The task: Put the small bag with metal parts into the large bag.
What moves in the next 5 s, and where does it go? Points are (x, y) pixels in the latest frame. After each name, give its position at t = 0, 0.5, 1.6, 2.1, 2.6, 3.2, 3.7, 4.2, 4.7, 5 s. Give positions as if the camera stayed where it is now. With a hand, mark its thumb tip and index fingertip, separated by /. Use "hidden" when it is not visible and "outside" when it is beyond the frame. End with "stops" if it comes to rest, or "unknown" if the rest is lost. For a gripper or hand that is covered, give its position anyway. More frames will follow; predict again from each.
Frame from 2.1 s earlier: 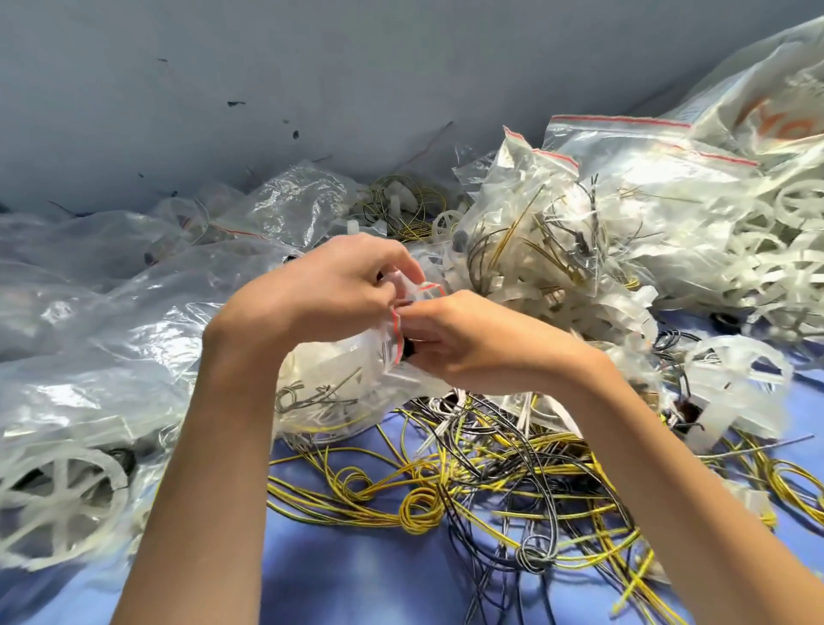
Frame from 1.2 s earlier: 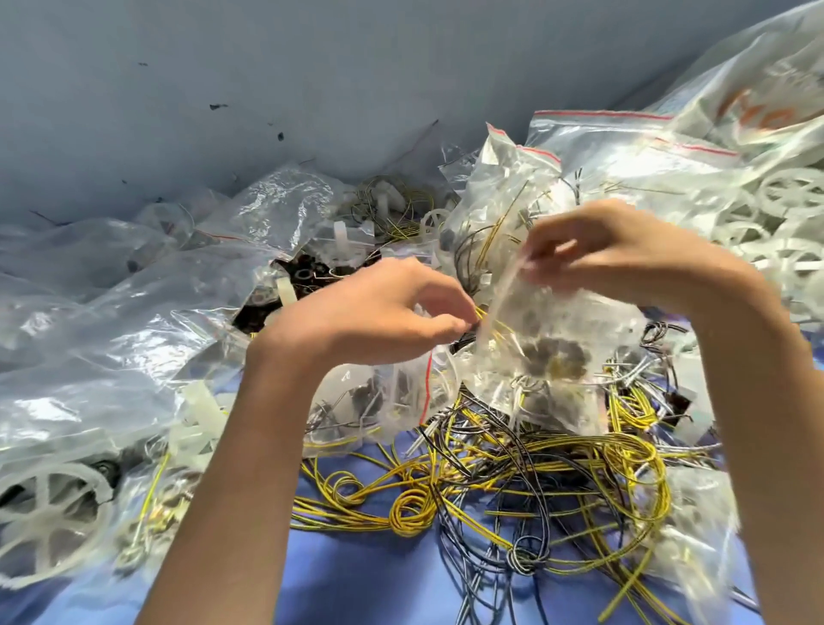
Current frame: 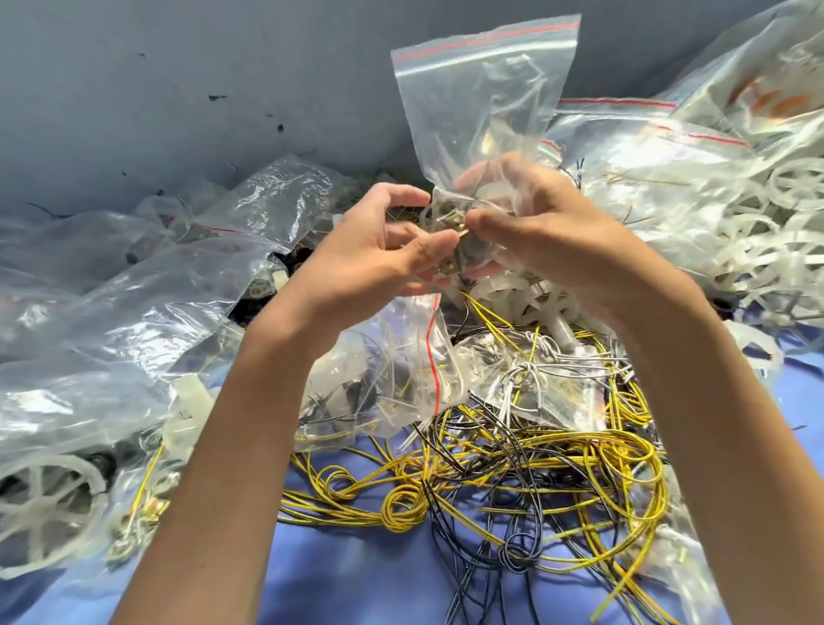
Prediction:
small bag with metal parts: (479, 161) (476, 184) (470, 239) (448, 257) (447, 256) (450, 231) (449, 227) (499, 290) (442, 329) (383, 352)
left hand: (459, 235)/(439, 202) (445, 269)/(441, 239) (426, 260)/(421, 215) (434, 288)/(434, 231) (439, 252)/(428, 247) (469, 263)/(439, 227) (472, 258)/(442, 241) (492, 338)/(470, 288) (383, 289)/(416, 318) (371, 250)/(435, 223)
right hand: (467, 221)/(452, 199) (439, 253)/(430, 228) (427, 227)/(461, 284) (443, 245)/(473, 151) (438, 257)/(460, 241) (444, 245)/(458, 215) (453, 239)/(489, 209) (502, 280)/(512, 265) (421, 331)/(426, 314) (408, 355)/(390, 337)

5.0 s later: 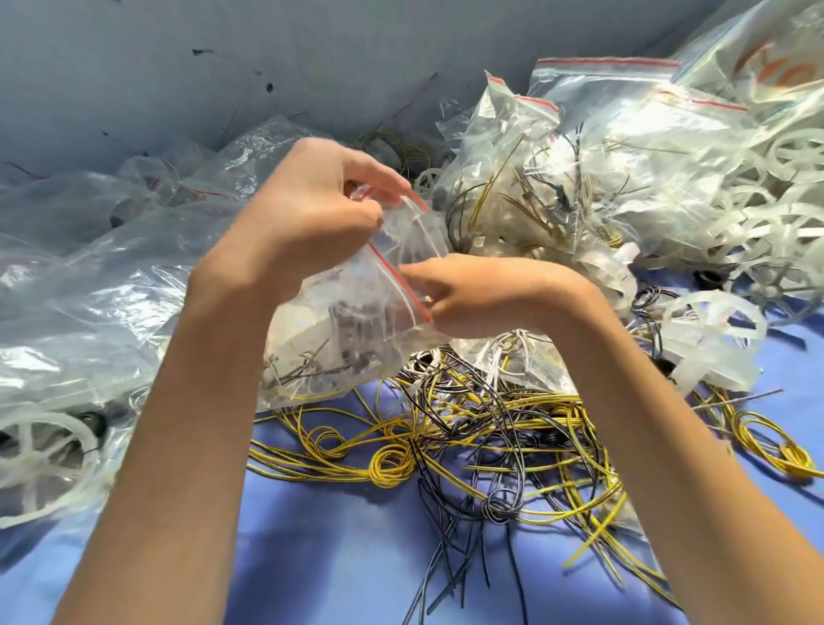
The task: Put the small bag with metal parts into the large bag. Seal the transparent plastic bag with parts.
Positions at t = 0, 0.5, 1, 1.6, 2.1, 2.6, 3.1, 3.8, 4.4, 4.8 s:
large zip bag with wheels and wires: (348, 320) (398, 320) (403, 326) (382, 388) (518, 451) (515, 450) (468, 432) stops
small bag with metal parts: (373, 316) (370, 345) hidden hidden hidden hidden hidden hidden hidden hidden
left hand: (360, 209)/(427, 182) (450, 199)/(494, 153) (404, 314)/(402, 287) (397, 232)/(342, 295) (422, 293)/(422, 320) (419, 307)/(398, 327) (366, 275)/(366, 274) (365, 285)/(356, 301) (381, 283)/(374, 292) (390, 276)/(382, 283)
right hand: (398, 318)/(380, 301) (389, 343)/(363, 319) (437, 204)/(400, 242) (483, 200)/(491, 215) (484, 278)/(490, 308) (521, 317)/(525, 334) (530, 271)/(514, 265) (543, 269)/(545, 288) (527, 266)/(531, 287) (526, 264)/(532, 284)

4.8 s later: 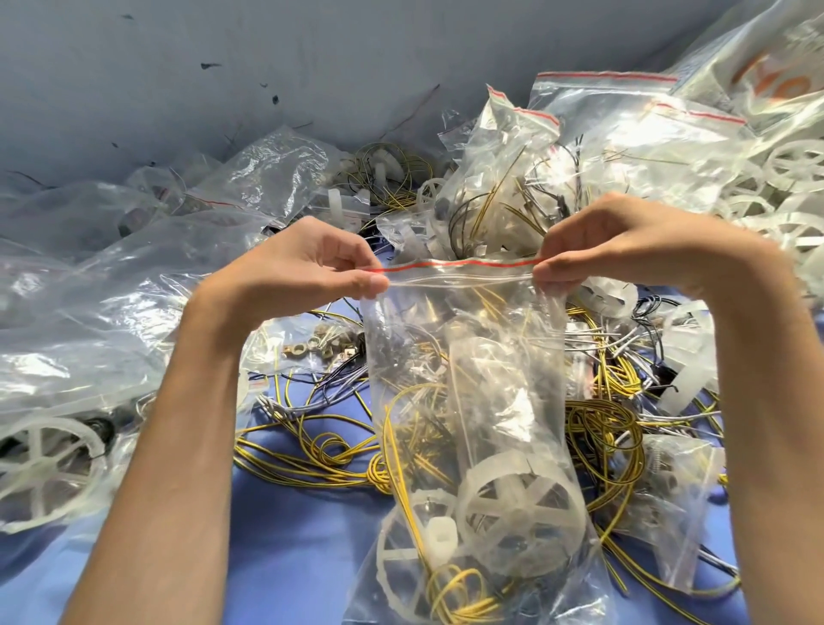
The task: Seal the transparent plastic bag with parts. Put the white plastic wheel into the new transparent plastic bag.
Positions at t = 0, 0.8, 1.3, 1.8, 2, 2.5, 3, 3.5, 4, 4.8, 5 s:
large zip bag with wheels and wires: (474, 441) (478, 443) (479, 441) (478, 441) (477, 439) (483, 439) (478, 425) (439, 282) (478, 240) (618, 166) (609, 180)
left hand: (394, 284)/(386, 291) (427, 292)/(425, 295) (443, 291)/(440, 299) (452, 290)/(452, 296) (454, 291)/(450, 296) (454, 291)/(456, 296) (476, 350)/(427, 339) (404, 190)/(380, 188) (427, 144)/(426, 146) (432, 196)/(437, 202) (440, 204)/(447, 211)
right hand: (528, 273)/(534, 292) (507, 283)/(513, 297) (492, 289)/(500, 300) (479, 288)/(486, 300) (461, 293)/(472, 310) (451, 289)/(460, 309) (441, 243)/(460, 275) (475, 217)/(506, 114) (503, 229)/(500, 153) (555, 193)/(583, 165) (540, 235)/(581, 181)

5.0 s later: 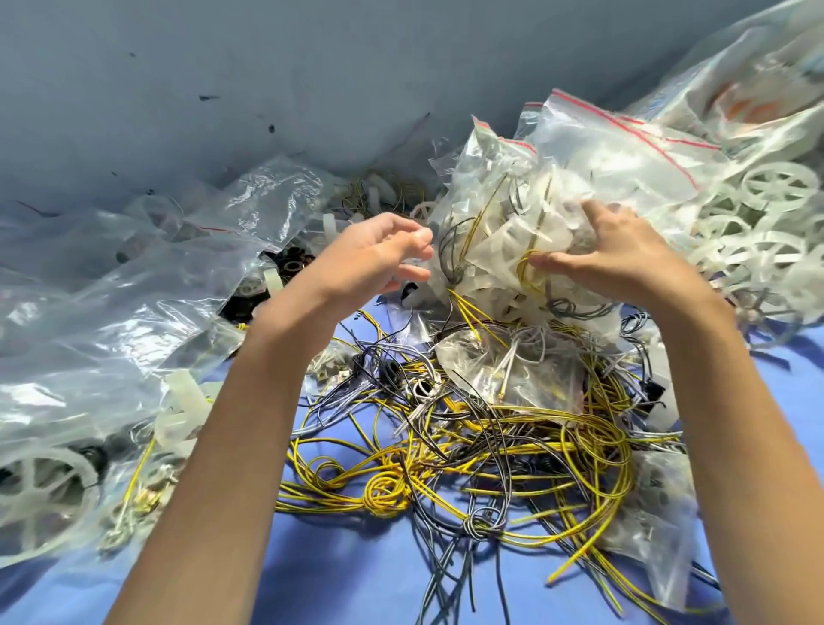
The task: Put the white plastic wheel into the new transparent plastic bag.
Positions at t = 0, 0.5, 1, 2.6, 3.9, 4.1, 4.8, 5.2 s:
large zip bag with wheels and wires: (590, 206) (569, 220) (567, 223) (583, 224) stops
transparent zip bag: hidden (135, 314) (153, 301) (398, 338) (373, 412) (372, 417) (418, 451) (418, 453)
left hand: (429, 231)/(437, 237) (304, 264)/(293, 262) (263, 310)/(228, 322) (448, 291)/(400, 320) (417, 255)/(457, 217) (429, 252)/(449, 233) (471, 329)/(489, 296) (459, 346)/(462, 342)
right hand: (527, 258)/(565, 206) (537, 274)/(545, 230) (528, 255)/(547, 220) (436, 264)/(453, 128) (455, 244)/(448, 235) (453, 250)/(449, 241) (468, 282)/(467, 291) (460, 317)/(455, 321)

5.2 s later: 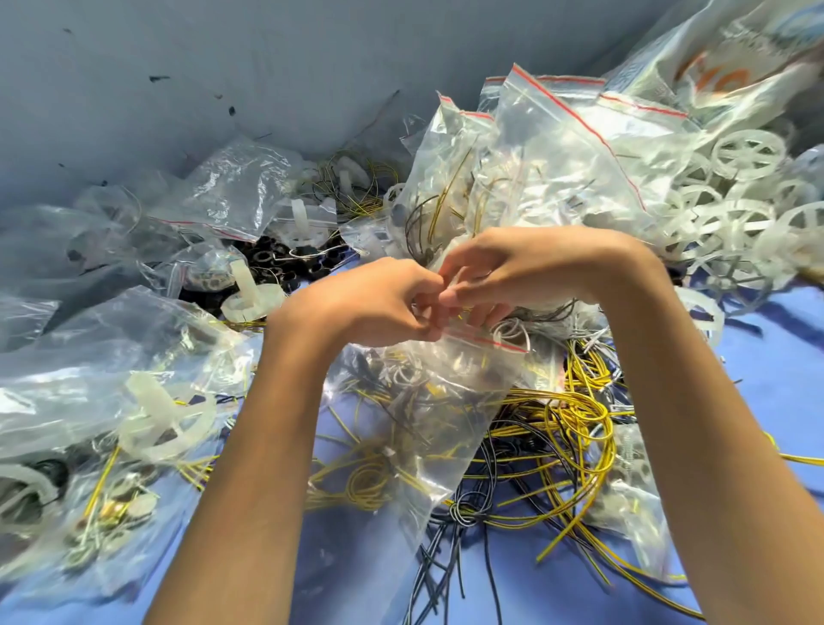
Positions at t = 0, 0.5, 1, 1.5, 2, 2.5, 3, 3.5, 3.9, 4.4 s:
transparent zip bag: (397, 445) (392, 432) (380, 407) (355, 379) (374, 386) (380, 389) (375, 389) (380, 406) (371, 414) (356, 365)
white plastic wheel: (698, 316) (698, 316) (698, 316) (698, 316) (698, 316) (686, 313) hidden (475, 314) (416, 381) (371, 425)
left hand: (438, 330)/(440, 326) (454, 297)/(456, 293) (487, 295)/(441, 289) (430, 275)/(365, 264) (459, 314)/(400, 293) (465, 321)/(409, 299) (470, 323)/(420, 315) (498, 309)/(468, 304) (488, 310)/(454, 302) (444, 186)/(402, 203)
right hand: (437, 300)/(432, 305) (443, 352)/(431, 330) (438, 323)/(426, 280) (475, 307)/(456, 302) (603, 249)/(600, 243) (640, 311)/(613, 288) (620, 249)/(592, 242) (435, 288)/(417, 271) (440, 300)/(409, 274) (441, 252)/(412, 230)

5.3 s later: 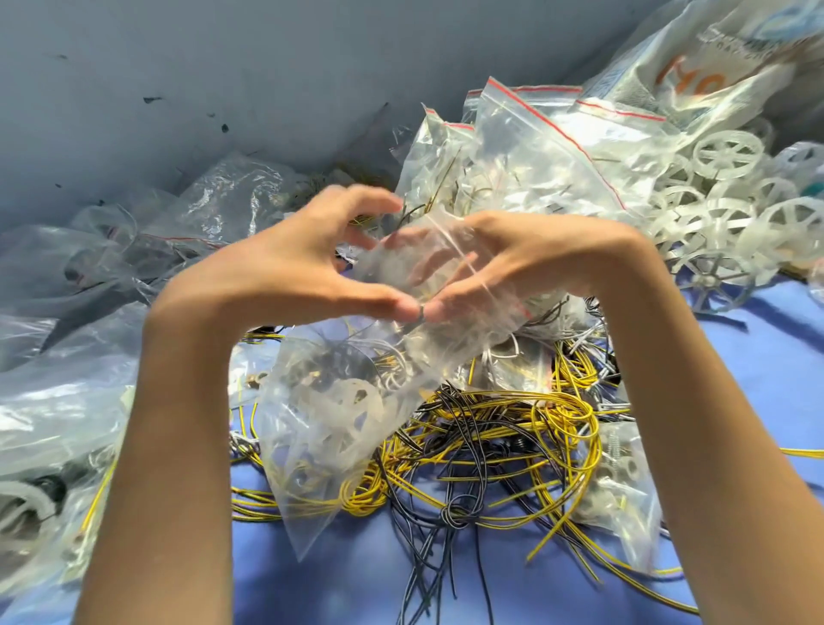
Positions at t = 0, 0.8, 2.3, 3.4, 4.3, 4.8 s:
transparent zip bag: (371, 367) (362, 352) (377, 358) (358, 375) (331, 326) (340, 333)
white plastic wheel: (341, 415) (313, 408) (307, 415) (310, 414) (299, 410) (291, 402)
white plastic wheel: hidden hidden (658, 351) (437, 312) (335, 354) (326, 359)
left hand: (426, 313)/(417, 206) (428, 198)/(429, 200) (394, 317)/(414, 287) (377, 295)/(413, 303) (307, 177)/(351, 163) (427, 302)/(350, 183)
right hand: (427, 321)/(387, 279) (419, 346)/(393, 300) (621, 349)/(594, 319) (421, 322)/(379, 267) (384, 293)/(398, 293) (396, 205)/(414, 221)

